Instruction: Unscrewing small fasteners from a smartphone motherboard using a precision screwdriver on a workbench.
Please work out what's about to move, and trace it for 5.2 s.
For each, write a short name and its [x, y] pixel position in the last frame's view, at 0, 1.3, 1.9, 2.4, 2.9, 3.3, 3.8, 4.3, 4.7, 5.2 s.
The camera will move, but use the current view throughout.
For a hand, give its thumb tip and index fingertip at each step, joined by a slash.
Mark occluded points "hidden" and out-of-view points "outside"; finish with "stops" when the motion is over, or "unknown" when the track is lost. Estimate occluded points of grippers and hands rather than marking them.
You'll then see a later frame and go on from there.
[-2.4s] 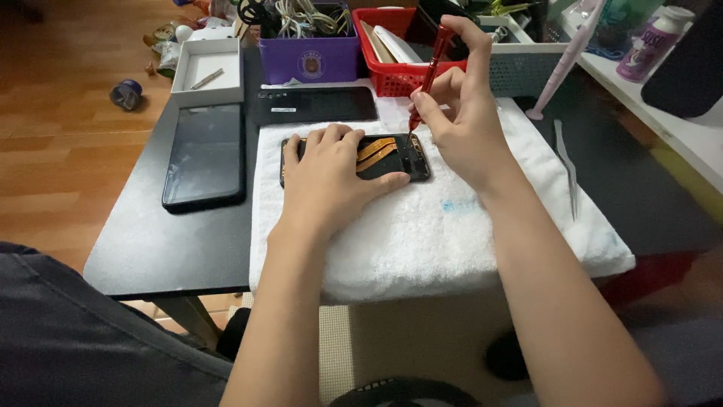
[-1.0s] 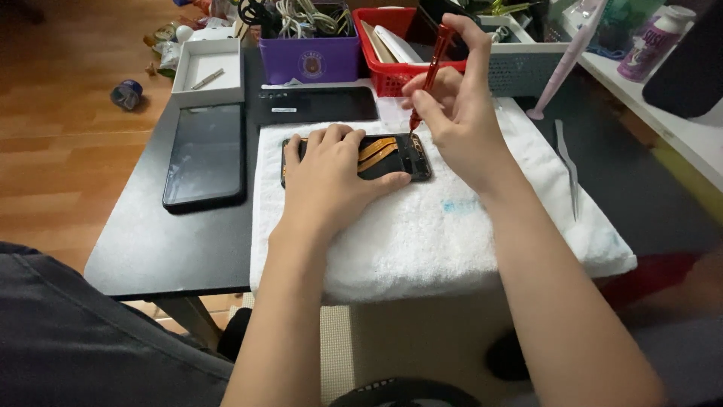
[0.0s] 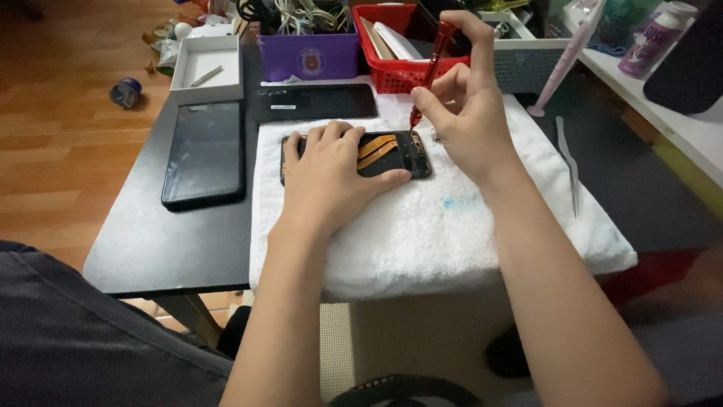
red precision screwdriver: [430, 74] [428, 72] [428, 74] [427, 75] [434, 72] [455, 63] [425, 131] [414, 134] stops
right hand: [415, 91]/[447, 20] [420, 90]/[443, 12] [412, 88]/[447, 19] [426, 87]/[440, 15] [423, 78]/[450, 16] [446, 66]/[461, 9] [397, 139]/[413, 131] [404, 141]/[415, 145] [411, 140]/[415, 141] [406, 137]/[420, 146]

